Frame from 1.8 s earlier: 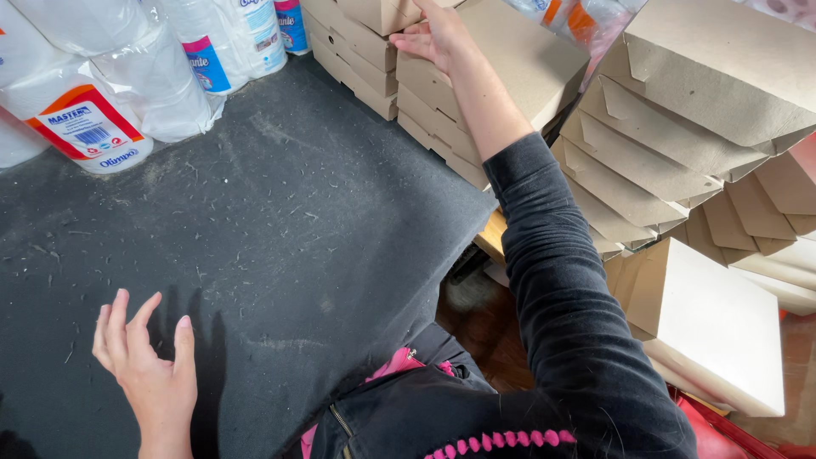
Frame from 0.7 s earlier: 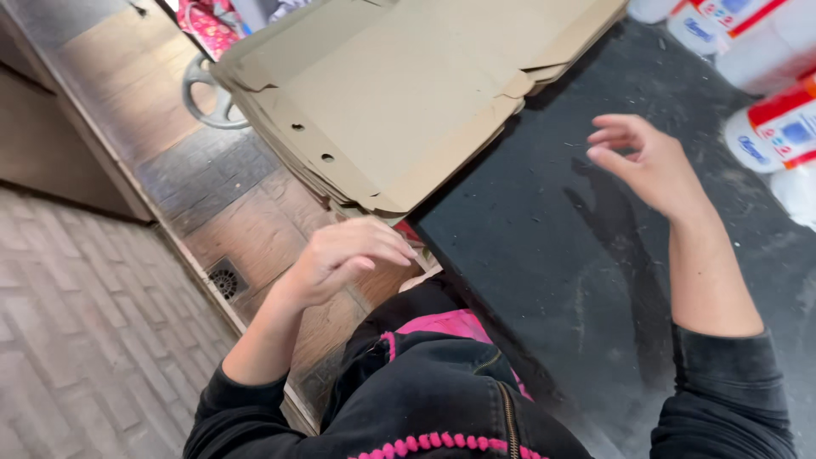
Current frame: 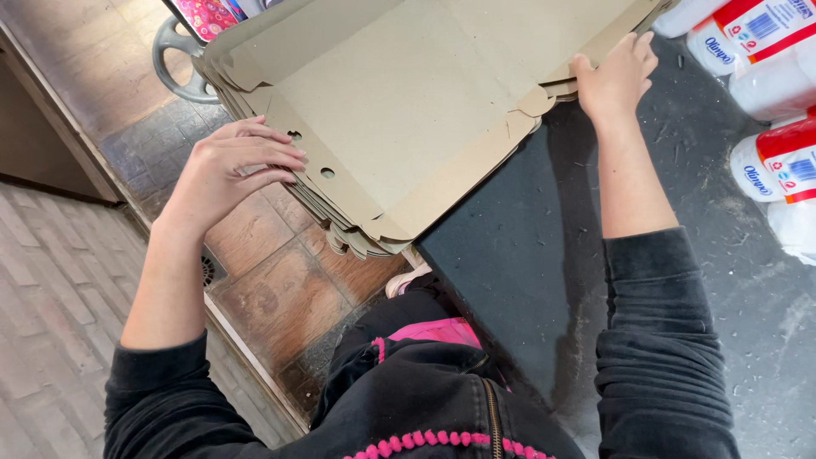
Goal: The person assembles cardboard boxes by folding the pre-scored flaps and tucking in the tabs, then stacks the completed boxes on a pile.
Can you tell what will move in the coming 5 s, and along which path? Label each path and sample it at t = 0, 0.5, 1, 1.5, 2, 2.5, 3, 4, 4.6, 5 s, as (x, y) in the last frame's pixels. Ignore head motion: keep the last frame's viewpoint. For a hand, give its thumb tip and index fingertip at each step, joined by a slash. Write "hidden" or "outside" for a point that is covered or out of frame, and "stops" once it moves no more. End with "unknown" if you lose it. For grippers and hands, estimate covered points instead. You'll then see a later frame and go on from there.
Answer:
brown cardboard folding box: (433, 79) (437, 78) (441, 79) (438, 75) (460, 66) (554, 81) (647, 172) (729, 244) (709, 252) (710, 251)
left hand: (297, 178)/(300, 168) (295, 175)/(300, 160) (289, 173)/(301, 159) (296, 165)/(300, 162) (315, 126)/(318, 129) (374, 145)/(403, 142) (517, 186)/(522, 198) (642, 298)/(665, 324) (662, 320)/(662, 325) (668, 329)/(663, 327)
right hand: (581, 57)/(639, 34) (623, 28)/(639, 45) (641, 4)/(640, 22) (650, 15)/(638, 15) (670, 29)/outside outside outside outside (735, 417)/(734, 410) (723, 387)/(721, 380)

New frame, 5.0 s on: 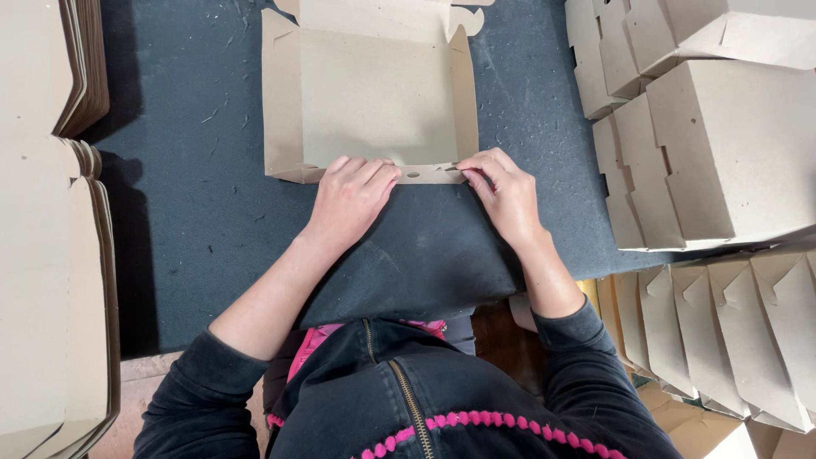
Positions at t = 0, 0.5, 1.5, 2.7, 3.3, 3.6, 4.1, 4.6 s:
brown cardboard folding box: (376, 70) (375, 70) (378, 47) (385, 54) (372, 58) (390, 55) (451, 64) (442, 67)
left hand: (395, 176)/(393, 176) (388, 189)/(390, 182) (318, 161)/(308, 163) (293, 170)/(292, 158) (367, 190)/(396, 174) (320, 202)/(332, 205) (294, 136)/(302, 145) (298, 145)/(311, 137)
right hand: (467, 169)/(460, 168) (449, 179)/(456, 155) (429, 161)/(438, 159) (480, 134)/(465, 144) (458, 31)/outside (532, 20)/(543, 62) (567, 122)/(561, 129) (439, 159)/(451, 138)

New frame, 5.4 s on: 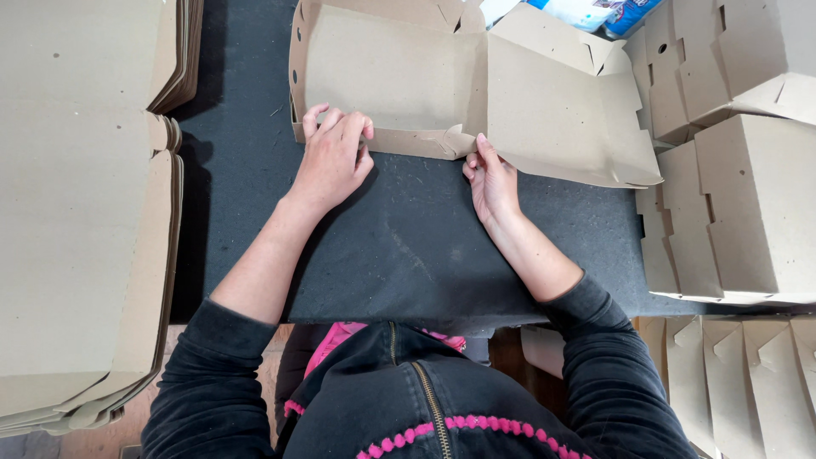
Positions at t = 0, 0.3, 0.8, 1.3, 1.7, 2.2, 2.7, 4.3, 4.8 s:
brown cardboard folding box: (478, 92) (474, 89) (467, 89) (404, 96) (396, 97) (400, 90) (401, 90) (436, 104) (426, 94)
left hand: (361, 147)/(366, 140) (364, 138)/(366, 141) (348, 119)/(350, 139) (337, 171)/(328, 147) (466, 165)/(468, 144) (470, 148)/(466, 140) (471, 149)/(469, 146) unknown
right hand: (480, 138)/(482, 139) (455, 141)/(463, 145) (449, 145)/(448, 148) (559, 181)/(574, 141) (579, 184)/(602, 131) (608, 152)/(610, 151) (572, 149)/(572, 150) (639, 147)/(642, 119) (669, 159)/(701, 129)

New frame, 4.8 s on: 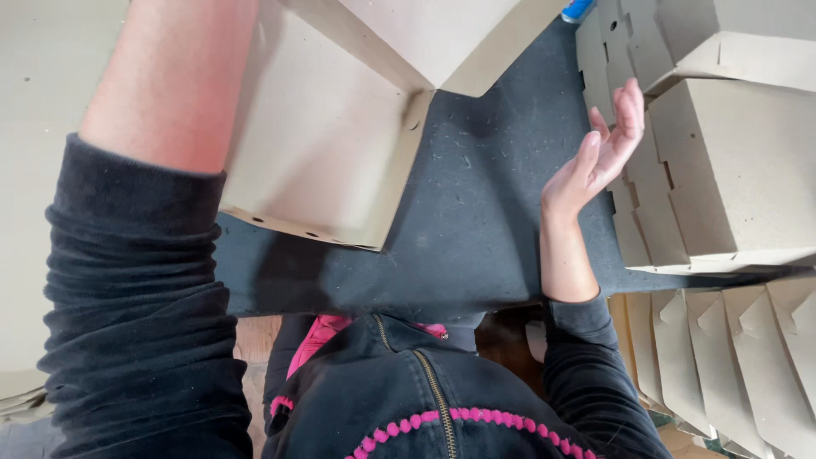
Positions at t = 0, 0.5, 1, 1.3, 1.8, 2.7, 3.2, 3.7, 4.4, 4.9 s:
brown cardboard folding box: (367, 93) (333, 75) (338, 74) (353, 77) (352, 88) (384, 86) (405, 87) (396, 80) (401, 75) (407, 82)
right hand: (594, 132)/(622, 101) (337, 250)/(343, 159) (441, 159)/(443, 153) (450, 156)/(449, 149) (443, 159)/(444, 153) (470, 157)/(470, 147) (383, 177)/(377, 131) (386, 136)/(390, 136) (387, 136)/(393, 138) (377, 137)/(382, 139)

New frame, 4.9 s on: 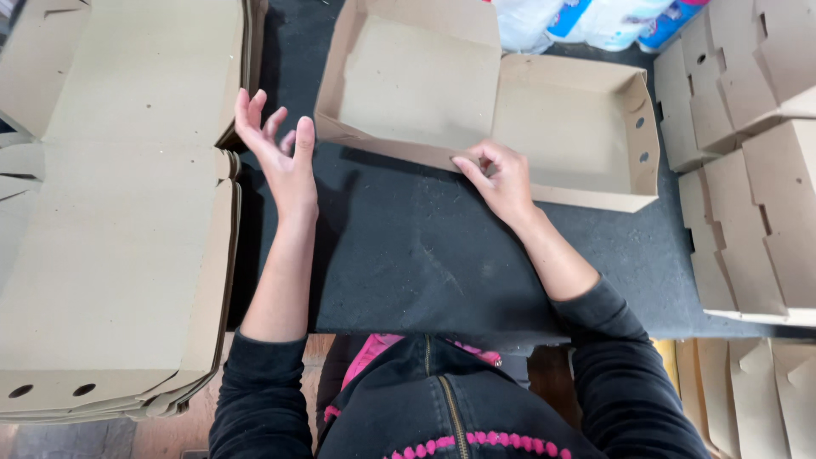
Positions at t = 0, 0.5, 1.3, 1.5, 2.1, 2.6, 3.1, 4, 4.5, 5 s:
brown cardboard folding box: (491, 108) (480, 131) (497, 129) (478, 128) (471, 125) (482, 108) outside outside outside outside
left hand: (307, 116)/(247, 98) (321, 62)/(258, 48) (390, 148)/(428, 68) (403, 194)/(395, 100) (411, 170)/(390, 121) (406, 170)/(385, 116) (421, 177)/(387, 122) (432, 188)/(407, 132) (430, 185)/(405, 130) (444, 225)/(450, 171)
right hand: (456, 161)/(461, 163) (584, 137)/(584, 127) (584, 155)/(548, 159) (580, 153)/(540, 158) (536, 177)/(537, 144) (545, 180)/(552, 143) outside outside outside (703, 208)/(710, 214)

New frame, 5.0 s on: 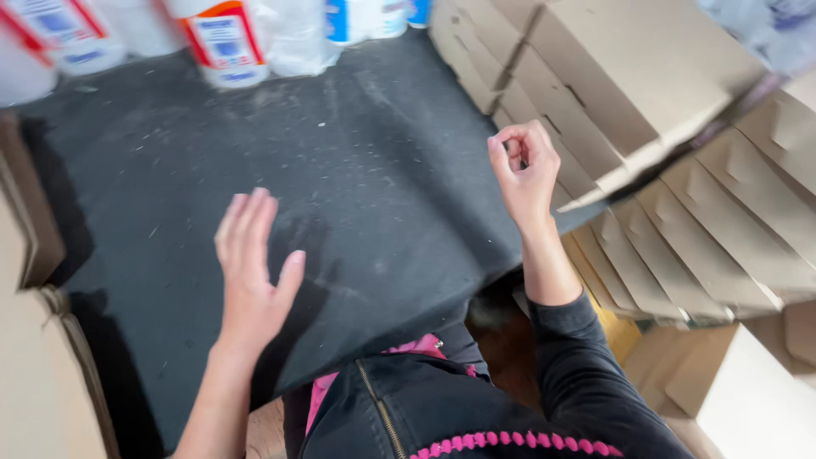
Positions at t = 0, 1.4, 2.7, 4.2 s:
brown cardboard folding box: (19, 325) outside outside (276, 141)
left hand: (297, 254)/(271, 205) outside outside (326, 214)/(330, 215)
right hand: (493, 141)/(501, 143) outside outside (410, 163)/(400, 140)

